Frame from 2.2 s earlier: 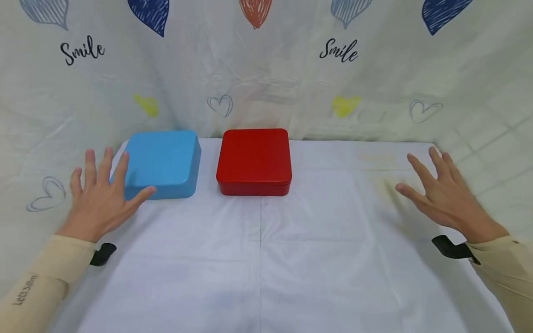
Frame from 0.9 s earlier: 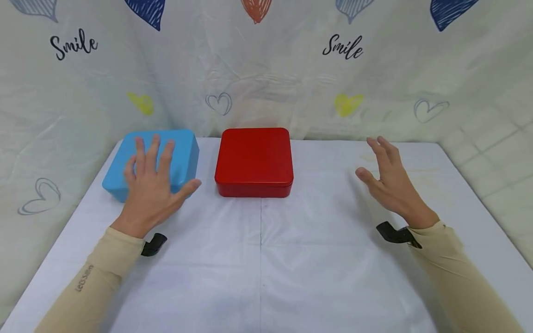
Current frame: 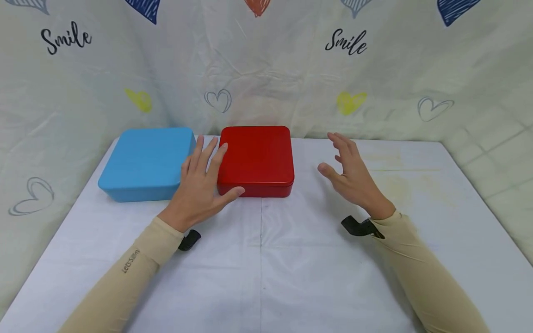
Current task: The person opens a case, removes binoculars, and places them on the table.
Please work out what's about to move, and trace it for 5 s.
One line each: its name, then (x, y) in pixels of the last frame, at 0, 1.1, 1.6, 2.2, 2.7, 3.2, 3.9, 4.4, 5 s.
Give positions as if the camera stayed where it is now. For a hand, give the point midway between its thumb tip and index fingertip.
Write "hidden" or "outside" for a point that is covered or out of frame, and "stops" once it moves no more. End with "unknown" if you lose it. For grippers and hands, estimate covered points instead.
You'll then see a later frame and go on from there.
red case base: (256, 171) (256, 171) (255, 172) (255, 172) (256, 172) (260, 175) (274, 182) (287, 186) (301, 192)
red case lid: (256, 154) (256, 154) (255, 155) (255, 155) (256, 155) (261, 158) (274, 165) (287, 170) (301, 176)
left hand: (240, 168) (241, 163) (236, 163) (236, 167) (237, 168) (242, 171) (251, 180) (262, 185) (275, 192)
right hand: (330, 149) (298, 162) (293, 168) (294, 167) (293, 168) (298, 172) (312, 178) unknown

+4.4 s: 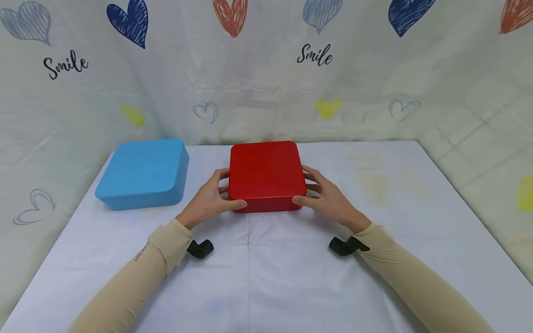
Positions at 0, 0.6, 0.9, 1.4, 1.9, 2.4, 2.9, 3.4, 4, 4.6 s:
red case base: (266, 185) (279, 190) (286, 193) (293, 197) (301, 202) (307, 204) (313, 209) (313, 209) (314, 209) (323, 215)
red case lid: (266, 170) (278, 175) (286, 178) (294, 183) (300, 188) (307, 191) (314, 196) (314, 197) (315, 197) (323, 202)
left hand: (246, 186) (257, 191) (263, 195) (271, 201) (277, 205) (282, 209) (285, 212) (283, 203) (285, 197) (294, 202)

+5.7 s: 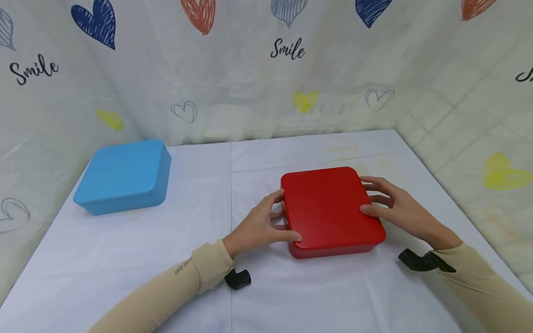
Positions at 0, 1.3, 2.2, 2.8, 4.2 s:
red case base: (330, 219) (341, 226) stops
red case lid: (330, 208) (341, 215) (343, 216) (344, 216) (340, 212)
right hand: (368, 192) (376, 192) (381, 200) (382, 198) (377, 192)

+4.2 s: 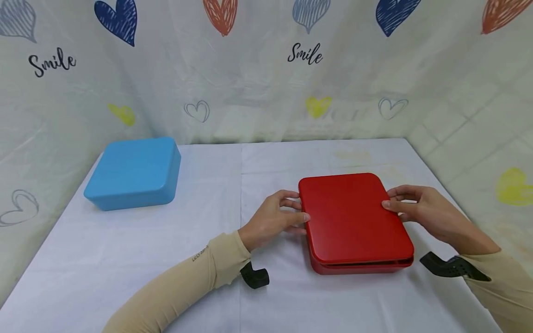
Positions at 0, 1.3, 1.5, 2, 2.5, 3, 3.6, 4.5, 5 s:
red case lid: (353, 218) (339, 187) (337, 186) (336, 178) (337, 172) (336, 167) (335, 158) (328, 151) (326, 156)
left hand: (312, 207) (299, 179) (298, 177) (299, 171) (300, 164) (300, 158) (301, 150) (297, 144) (297, 149)
right hand: (391, 200) (376, 172) (374, 170) (374, 165) (377, 159) (377, 153) (373, 146) (367, 144) (364, 150)

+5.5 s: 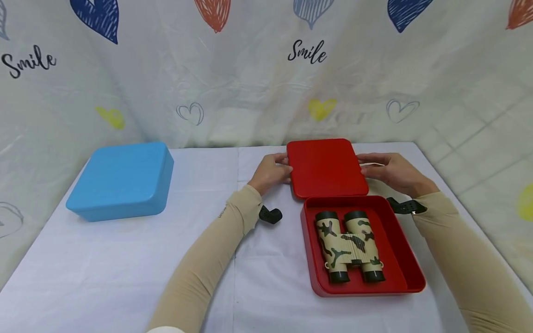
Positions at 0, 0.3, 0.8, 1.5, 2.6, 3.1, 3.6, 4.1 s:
left hand: (298, 161) (298, 163) (297, 167) (295, 165) (309, 191) (313, 211) (322, 228) (320, 232)
right hand: (366, 163) (363, 168) (363, 169) (366, 169) (387, 176) (389, 189) (373, 207) (357, 231)

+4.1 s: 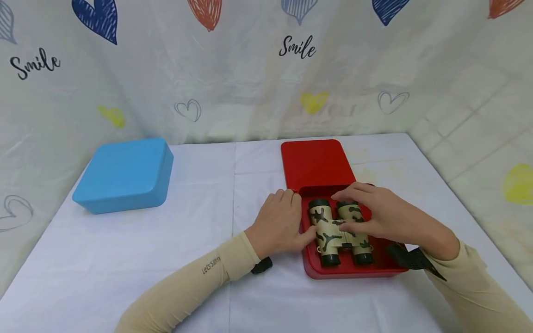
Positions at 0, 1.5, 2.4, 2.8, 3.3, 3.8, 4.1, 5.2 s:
camouflage binoculars: (340, 232) (340, 232) (341, 233) (340, 233) (343, 227) (343, 222) (347, 218) (363, 209)
right hand: (345, 216) (336, 238) (336, 237) (336, 236) (339, 231) (339, 225) (343, 220) (358, 213)

